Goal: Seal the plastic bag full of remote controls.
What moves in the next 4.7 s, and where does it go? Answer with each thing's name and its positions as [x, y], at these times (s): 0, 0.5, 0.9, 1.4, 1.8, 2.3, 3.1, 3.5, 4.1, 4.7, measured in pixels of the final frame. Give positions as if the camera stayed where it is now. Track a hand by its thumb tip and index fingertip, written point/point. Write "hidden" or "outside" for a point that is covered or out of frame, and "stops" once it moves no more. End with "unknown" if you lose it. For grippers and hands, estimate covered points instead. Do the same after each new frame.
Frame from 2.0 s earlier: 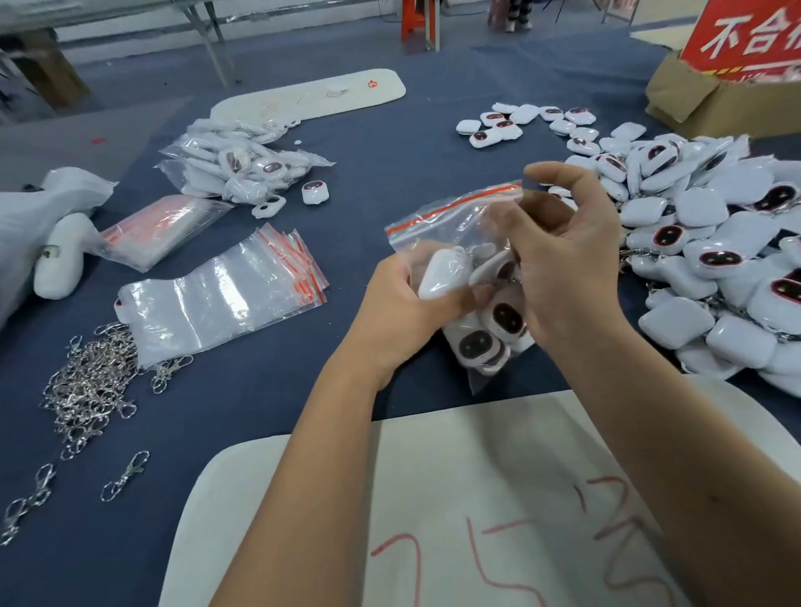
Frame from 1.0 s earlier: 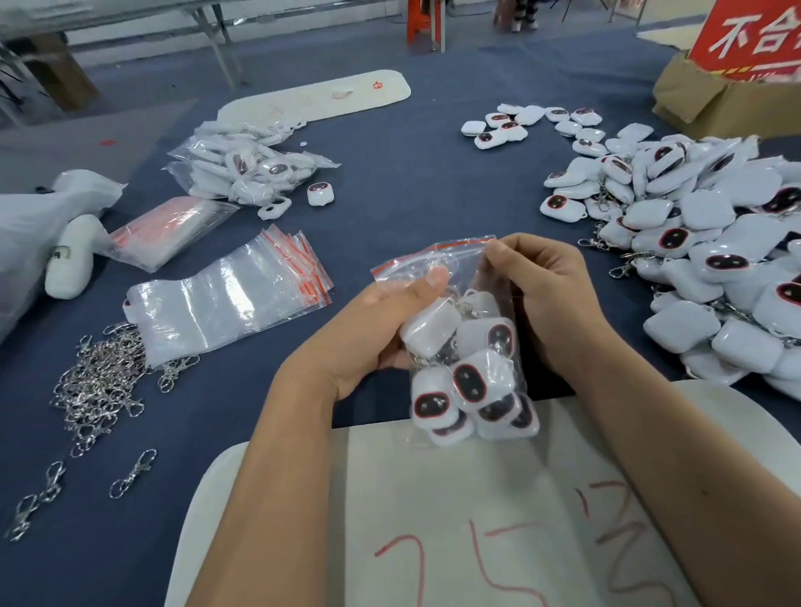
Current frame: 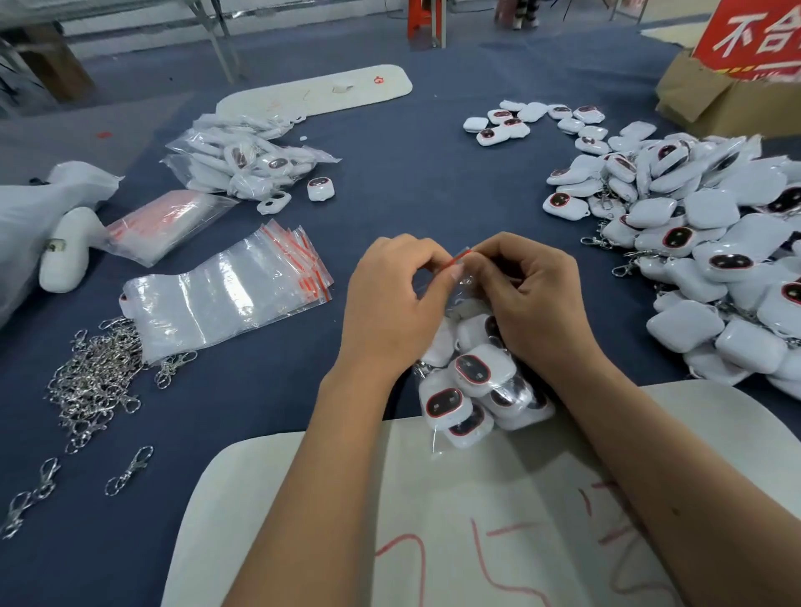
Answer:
zip bag full of white remotes: [476, 360] [475, 362] [473, 360] [475, 355] [473, 350] [472, 345] [473, 334] [475, 338] [474, 337] [429, 295]
left hand: [456, 267]/[450, 275] [448, 275]/[444, 284] [443, 275]/[441, 285] [435, 283]/[431, 290] [424, 278]/[426, 284] [418, 279]/[422, 280] [402, 266]/[405, 268] [436, 273]/[435, 262] [429, 261]/[431, 266] [362, 226]/[362, 239]
right hand: [471, 261]/[462, 270] [461, 269]/[458, 268] [465, 264]/[463, 273] [471, 256]/[469, 266] [480, 248]/[479, 258] [488, 245]/[485, 256] [505, 238]/[499, 250] [488, 245]/[481, 256] [487, 236]/[476, 257] [434, 292]/[437, 277]

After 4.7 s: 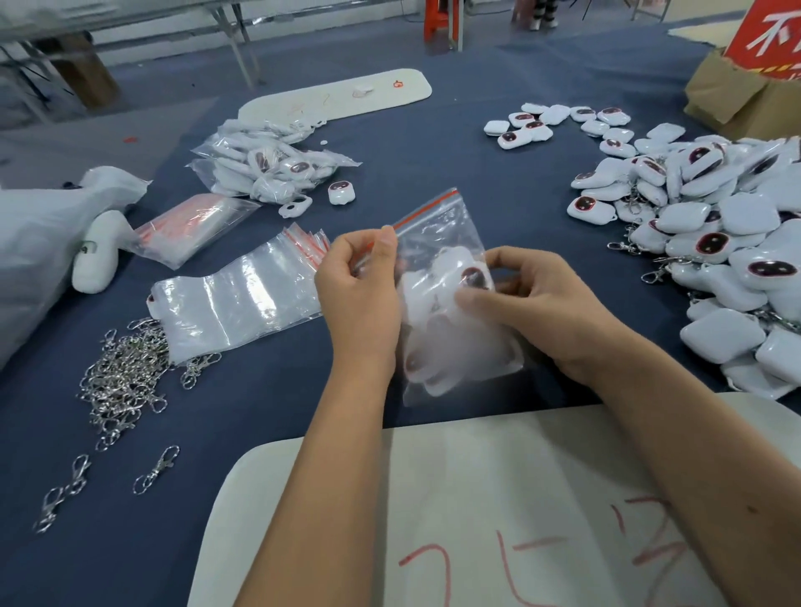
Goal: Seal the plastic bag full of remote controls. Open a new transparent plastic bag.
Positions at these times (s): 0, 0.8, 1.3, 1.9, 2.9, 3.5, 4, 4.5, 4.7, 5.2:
zip bag full of white remotes: [451, 300] [358, 162] stops
single clear zip bag: hidden hidden [328, 284] [323, 248] [413, 279] [434, 265] [411, 246] [442, 264] [423, 242] [394, 262]
stack of empty zip bags: [244, 295] [244, 295] [261, 302] [270, 303] stops
left hand: [385, 231]/[385, 243] [327, 239]/[286, 227] [386, 236]/[376, 231] [396, 287]/[395, 228] [529, 275]/[488, 264] [492, 301]/[489, 298] [459, 272]/[459, 275] [424, 277]/[419, 277] [411, 273]/[414, 271] [441, 280]/[436, 280]
right hand: [458, 298]/[460, 282] [369, 219]/[367, 202] [407, 212]/[422, 267] [390, 274]/[389, 262] [492, 245]/[518, 287] [480, 249]/[517, 290] [491, 288]/[509, 267] [510, 270]/[511, 271] [475, 271]/[488, 277] [575, 229]/[572, 196]

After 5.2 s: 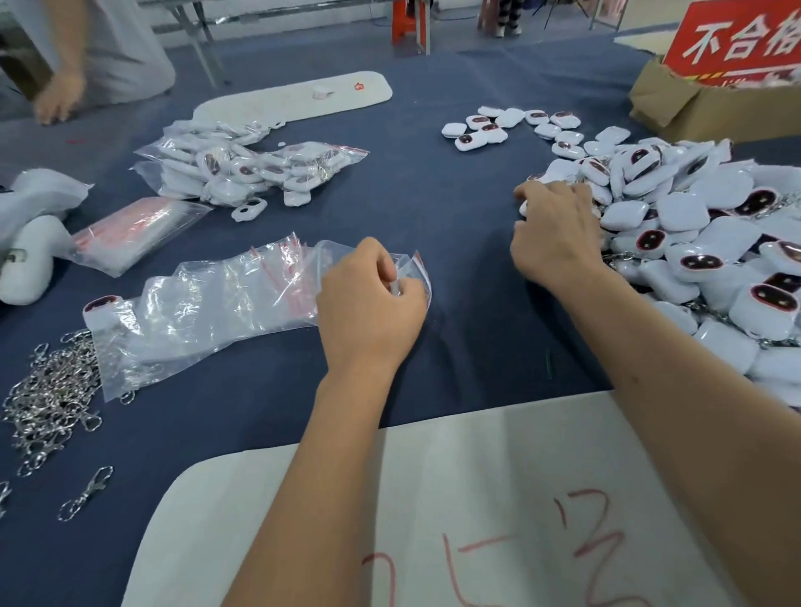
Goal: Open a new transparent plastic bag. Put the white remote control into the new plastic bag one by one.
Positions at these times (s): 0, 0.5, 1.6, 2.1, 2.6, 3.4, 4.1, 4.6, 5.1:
single clear zip bag: [344, 265] [371, 275] [260, 254] [305, 322] [330, 313] [327, 310] [359, 315] stops
white remote control: [528, 209] [492, 215] [404, 212] stops
white remote control: hidden hidden hidden [508, 239] [429, 273] [430, 266] [430, 252] [431, 267] [433, 270]
left hand: [393, 282]/[387, 282] [382, 282]/[385, 270] [340, 259]/[377, 236] [404, 263]/[406, 259] [407, 263]/[415, 264] [412, 258]/[416, 255] [409, 248]/[416, 248] [414, 256]/[419, 252] [416, 257]/[420, 255]
right hand: [526, 229]/[522, 197] [503, 249]/[500, 230] [541, 257]/[540, 227] [519, 222]/[512, 231] [444, 252]/[423, 270] [442, 248]/[422, 256] [443, 231]/[421, 264] [438, 248]/[433, 275] [439, 254]/[434, 279]

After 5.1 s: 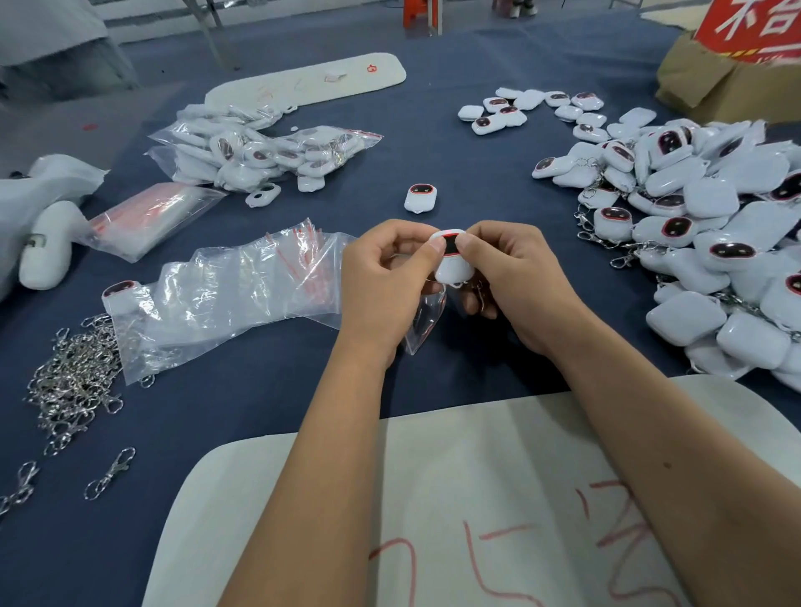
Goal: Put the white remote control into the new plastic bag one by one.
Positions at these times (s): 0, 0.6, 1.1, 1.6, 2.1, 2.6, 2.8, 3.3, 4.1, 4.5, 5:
single clear zip bag: [376, 298] [377, 296] [407, 301] [387, 283] [324, 226] [319, 271] [314, 266] [318, 303] [321, 303] [321, 300] [340, 303]
white remote control: [452, 257] [446, 251] [459, 232] [432, 284] hidden hidden hidden hidden [327, 290] [325, 290] [333, 294]
white remote control: hidden hidden hidden hidden hidden hidden hidden hidden [468, 259] [450, 252] [450, 260]
left hand: [435, 243]/[438, 241] [431, 241]/[436, 237] [416, 235]/[389, 257] [401, 290]/[398, 290] [415, 232]/[409, 245] [404, 217]/[398, 237] [399, 223]/[394, 244] [398, 223]/[394, 248] [404, 248]/[405, 269] [406, 235]/[415, 234] [429, 241]/[441, 257]
right hand: [458, 240]/[453, 266] [445, 262]/[441, 260] [465, 229]/[463, 225] [445, 268]/[437, 274] [436, 257]/[423, 243] [434, 266]/[421, 235] [426, 297]/[391, 271] [464, 279]/[419, 266] [486, 246]/[502, 228] [455, 253]/[449, 240] [468, 238]/[452, 247]

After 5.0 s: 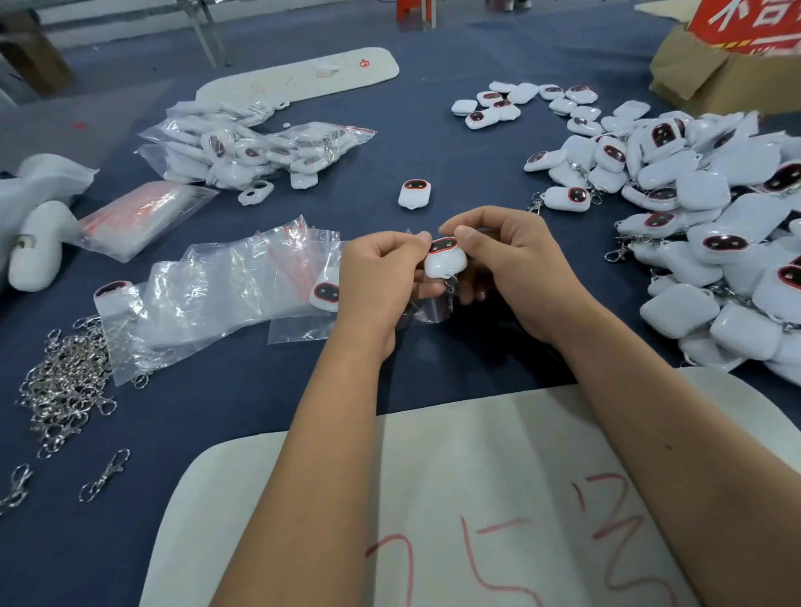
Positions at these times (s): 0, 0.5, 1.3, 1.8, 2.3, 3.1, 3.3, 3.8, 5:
white remote control: [444, 255] [442, 250] [438, 232] [474, 198] [673, 38] hidden hidden hidden hidden
white remote control: [567, 198] [567, 198] [567, 198] [567, 198] [567, 198] [567, 198] [542, 179] [487, 245] [444, 281]
left hand: [423, 237]/[435, 253] [423, 227]/[434, 229] [417, 228]/[425, 225] [477, 207]/[476, 228] [665, 32]/[663, 58] [541, 151]/[534, 150] [532, 179]/[524, 174] [469, 228]/[467, 231] [421, 282]/[428, 272]
right hand: [462, 233]/[447, 243] [461, 231]/[442, 229] [440, 251]/[444, 225] [468, 209]/[475, 203] [646, 84]/[640, 78] [595, 131]/[579, 144] [563, 194]/[566, 183] [479, 246]/[501, 185] [453, 244]/[440, 252]

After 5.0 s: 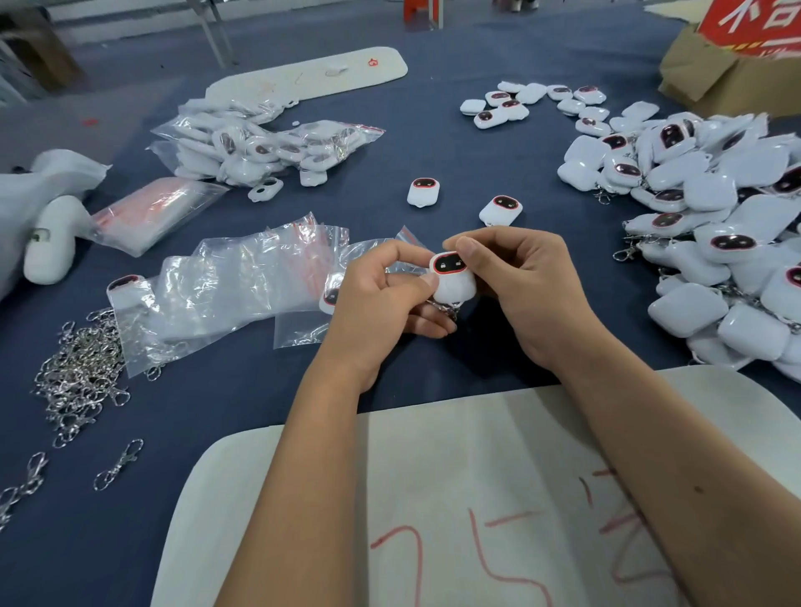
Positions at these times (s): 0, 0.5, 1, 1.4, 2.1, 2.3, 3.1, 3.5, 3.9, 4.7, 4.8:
white remote control: [452, 278] [453, 277] [451, 275] [457, 247] [735, 37] [771, 17] hidden hidden hidden hidden hidden
white remote control: [501, 210] [501, 210] [501, 210] [501, 210] [501, 210] [501, 210] [501, 210] [468, 246] [432, 286] [447, 264] [451, 265]
left hand: [429, 278]/[436, 269] [433, 276]/[439, 268] [445, 282]/[440, 263] [459, 261]/[460, 240] [710, 78]/[746, 50] [731, 20]/[763, 18] [560, 189]/[570, 196] [506, 230]/[504, 222] [418, 288]/[445, 261] [440, 286]/[446, 233] [454, 283]/[456, 230]
right hand: [462, 241]/[449, 249] [462, 242]/[452, 241] [460, 244]/[454, 240] [475, 232]/[470, 224] [734, 53]/[743, 49] [764, 42]/[757, 32] [599, 185]/[597, 192] [546, 221]/[524, 214] [463, 274]/[452, 273] [464, 253]/[456, 249] [464, 256]/[461, 246]

